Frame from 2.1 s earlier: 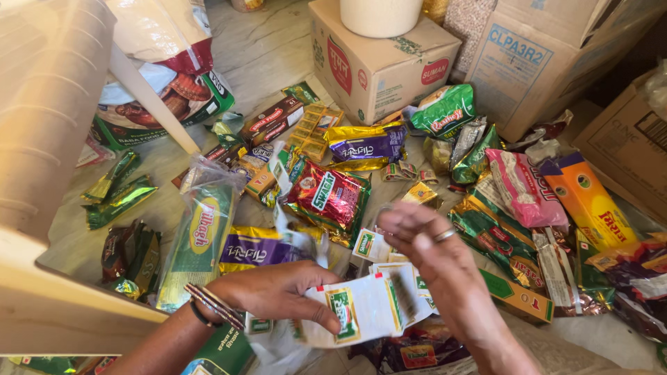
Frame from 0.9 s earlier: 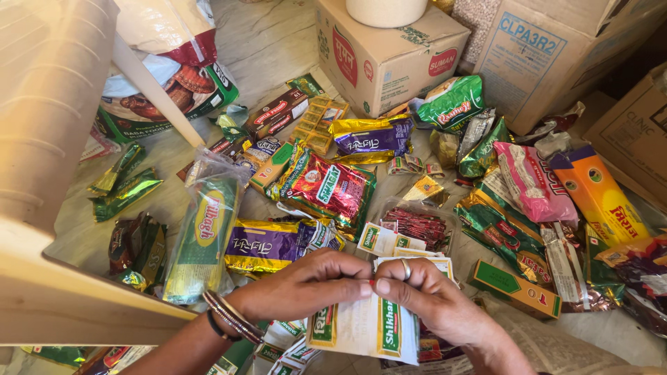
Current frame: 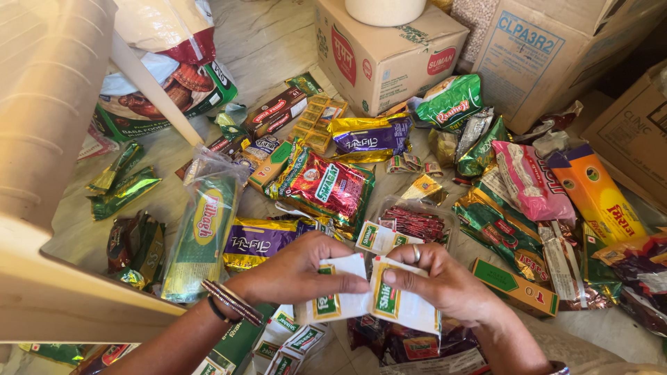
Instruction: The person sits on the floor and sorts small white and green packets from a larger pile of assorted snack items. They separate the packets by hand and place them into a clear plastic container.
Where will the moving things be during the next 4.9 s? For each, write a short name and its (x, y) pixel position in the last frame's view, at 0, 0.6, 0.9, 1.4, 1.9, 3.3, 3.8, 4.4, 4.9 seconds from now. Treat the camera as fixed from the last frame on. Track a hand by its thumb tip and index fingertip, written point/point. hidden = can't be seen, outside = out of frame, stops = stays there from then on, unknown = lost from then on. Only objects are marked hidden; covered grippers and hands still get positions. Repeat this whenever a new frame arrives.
long strip of white and green sachets: (333, 292) (321, 283) (346, 289) (361, 288) (361, 308) (317, 290) (368, 275) (351, 308) (360, 326)
small stack of white and green sachets: (404, 297) (398, 264) (413, 262) (413, 262) hidden hidden hidden hidden hidden
small stack of white and green sachets: hidden hidden hidden hidden hidden (393, 273) (421, 284) hidden hidden
left hand: (361, 290)/(360, 285) (346, 247)/(336, 261) (364, 237)/(369, 237) (359, 287)/(367, 288) (371, 280)/(360, 293) (345, 250)/(337, 262) (363, 297)/(371, 282) (365, 305)/(363, 310) (372, 302)/(344, 307)
right hand: (388, 278)/(381, 282) (401, 248)/(412, 223) (363, 273)/(357, 285) (410, 246)/(412, 218) (380, 270)/(385, 288) (387, 263)/(396, 231) (408, 236)/(396, 249) (385, 281)/(378, 264) (374, 288)/(376, 309)

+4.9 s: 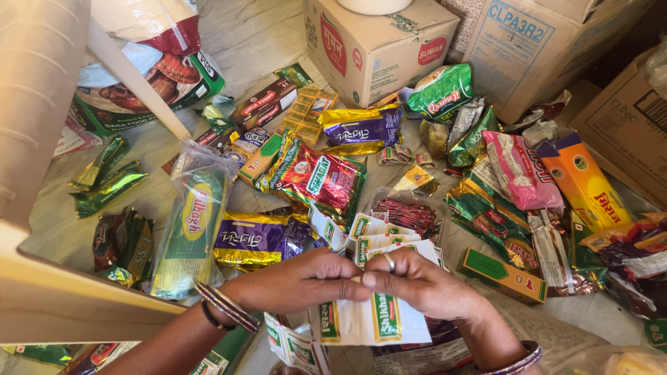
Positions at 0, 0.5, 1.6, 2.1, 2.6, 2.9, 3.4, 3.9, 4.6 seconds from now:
long strip of white and green sachets: (352, 318) (354, 311) (337, 270) (368, 251) (355, 263) (357, 260) (388, 272) (350, 260) (347, 257)
left hand: (364, 293)/(336, 299) (361, 330)/(363, 314) (349, 243)/(358, 234) (343, 283)/(337, 227) (322, 259)/(322, 223) (336, 261)/(338, 224) (332, 318)/(346, 208) (329, 265)/(334, 219) (337, 301)/(348, 233)
right hand: (367, 279)/(369, 300) (378, 284)/(379, 294) (368, 247)/(364, 261) (397, 245)/(379, 245) (413, 335)/(380, 253) (359, 308)/(365, 253) (421, 317)/(392, 260) (413, 312)/(390, 279) (377, 282)/(398, 228)

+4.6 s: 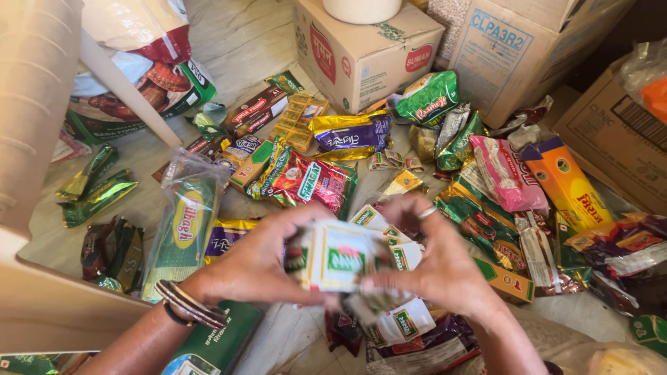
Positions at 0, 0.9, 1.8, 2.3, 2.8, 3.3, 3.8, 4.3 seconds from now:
long strip of white and green sachets: (339, 260) (361, 289) (352, 304) (337, 314) (292, 263) (311, 259) (310, 276) (308, 274)
folded bunch of white and green sachets: hidden hidden (398, 305) (399, 317) (416, 243) (411, 237) (383, 258) (385, 255)
left hand: (328, 303)/(339, 237) (356, 306)/(356, 263) (358, 268)/(342, 280) (354, 325)/(350, 313) (317, 248)/(309, 253) (321, 229)/(319, 238) (321, 246)/(311, 250) (319, 249)/(313, 252)
right hand: (369, 284)/(387, 231) (374, 318)/(366, 303) (374, 267)/(382, 283) (376, 328)/(376, 322) (405, 229)/(397, 235) (412, 231)/(403, 213) (389, 291)/(398, 243) (395, 279)/(393, 232)

